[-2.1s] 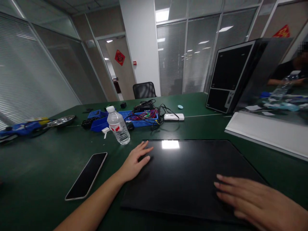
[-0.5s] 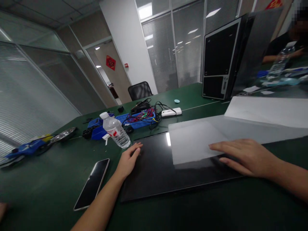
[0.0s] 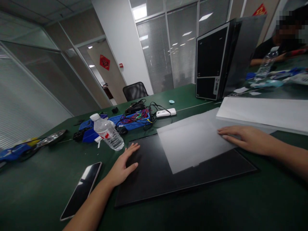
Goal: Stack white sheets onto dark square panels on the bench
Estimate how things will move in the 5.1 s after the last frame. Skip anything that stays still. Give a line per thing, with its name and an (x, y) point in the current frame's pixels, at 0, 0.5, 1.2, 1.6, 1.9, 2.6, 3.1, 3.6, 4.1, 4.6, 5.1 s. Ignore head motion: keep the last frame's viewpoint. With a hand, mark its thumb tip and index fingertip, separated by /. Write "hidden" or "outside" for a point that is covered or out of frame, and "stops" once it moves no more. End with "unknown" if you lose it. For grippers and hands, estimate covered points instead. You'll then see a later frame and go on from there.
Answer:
translucent film sheet: (207, 136) (182, 154) (173, 158) (173, 158) (173, 158) (173, 158) (173, 158) (173, 158) (173, 158) (173, 158) hidden
translucent film sheet: hidden hidden (264, 113) (261, 113) (265, 115) (266, 116) (246, 119) (225, 134) (211, 146) (192, 156) (179, 163)
left hand: (138, 162)/(140, 146) (142, 162)/(145, 151) (132, 164)/(143, 152) (140, 160)/(143, 152) (139, 159)/(142, 153) (136, 156)/(138, 150) (133, 160)/(140, 151) (135, 156)/(139, 152) (134, 157)/(138, 152) (136, 156)/(139, 151) (138, 155)/(139, 152)
right hand: (225, 136)/(219, 134) (216, 151)/(204, 147) (256, 121)/(258, 120) (241, 123)/(250, 118) (242, 123)/(250, 119) (239, 124)/(243, 120) (230, 129)/(225, 118) (226, 135)/(221, 125) (223, 141)/(218, 132) (225, 135)/(220, 132) (222, 138)/(214, 137)

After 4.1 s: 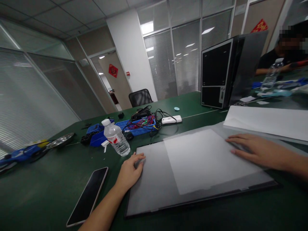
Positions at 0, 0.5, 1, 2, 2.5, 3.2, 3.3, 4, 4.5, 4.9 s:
translucent film sheet: (219, 155) (200, 165) (187, 172) (184, 168) stops
opaque white sheet: (272, 122) (272, 122) (272, 122) (272, 122) (272, 122) (278, 133) (260, 134) (227, 153) (205, 169) (201, 168)
right hand: (232, 150)/(226, 141) (234, 144)/(229, 141) (231, 148)/(223, 146) (231, 146)/(228, 145) (241, 137)/(237, 133) (244, 133)/(247, 135) (237, 141)/(240, 142) (241, 138)/(242, 140) (231, 148)/(225, 143) (234, 145)/(231, 142)

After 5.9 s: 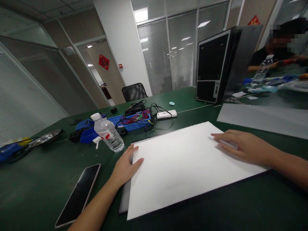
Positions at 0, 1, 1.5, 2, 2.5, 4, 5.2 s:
translucent film sheet: (265, 119) (271, 122) (209, 145) (192, 150) (190, 156) (180, 160) (180, 160)
right hand: (220, 145)/(212, 137) (247, 120)/(249, 121) (225, 153)/(214, 140) (223, 138)/(221, 138) (222, 137)/(220, 135) (220, 146)/(211, 136) (220, 146)/(211, 137)

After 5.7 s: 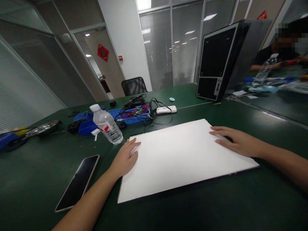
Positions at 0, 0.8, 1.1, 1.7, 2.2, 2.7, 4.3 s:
opaque white sheet: (178, 155) (178, 155) (178, 155) (178, 155) (178, 155) (183, 151) (188, 149)
translucent film sheet: (178, 154) (178, 154) (178, 154) (178, 154) (178, 154) (183, 149) (188, 148)
left hand: (137, 152)/(140, 144) (137, 152)/(140, 144) (137, 152)/(140, 144) (137, 152)/(140, 144) (137, 152)/(140, 144) (135, 151)/(140, 144) (130, 144)/(134, 137)
right hand: (217, 142)/(209, 133) (218, 142)/(209, 133) (217, 142)/(209, 133) (218, 142)/(210, 133) (216, 140)/(209, 130) (241, 121)/(235, 112) unknown

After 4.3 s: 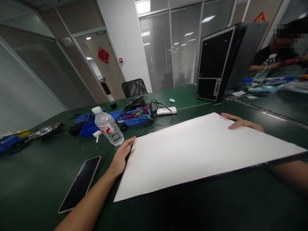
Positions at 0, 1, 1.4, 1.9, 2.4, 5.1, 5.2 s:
dark glossy rectangular panel: (190, 154) (190, 144) (189, 143) (186, 142) (183, 142) hidden (199, 175)
opaque white sheet: (189, 150) (189, 140) (188, 138) (185, 138) (183, 139) (286, 123) (286, 123)
translucent film sheet: (189, 148) (189, 138) (188, 137) (185, 137) (183, 138) hidden hidden
left hand: (131, 145)/(136, 138) (140, 153)/(142, 144) (140, 151)/(142, 143) (141, 153)/(144, 144) (140, 152)/(145, 144) (136, 145)/(140, 145) (136, 147)/(140, 144)

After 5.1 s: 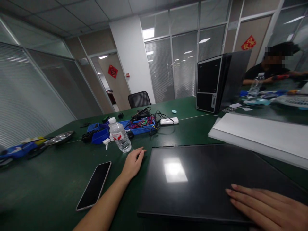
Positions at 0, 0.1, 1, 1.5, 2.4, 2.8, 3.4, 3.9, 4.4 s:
dark glossy rectangular panel: hidden (196, 174) (181, 163) stops
translucent film sheet: hidden hidden (264, 136) (261, 136) (244, 129) (244, 129) (197, 159) (182, 164) (179, 163)
left hand: (143, 151)/(146, 151) (144, 152)/(146, 151) (144, 156)/(147, 153) (143, 157)/(146, 154) (143, 156)/(147, 153) (144, 155)/(147, 152) (142, 156)/(146, 154) (148, 158)/(144, 152) (142, 155)/(144, 152)

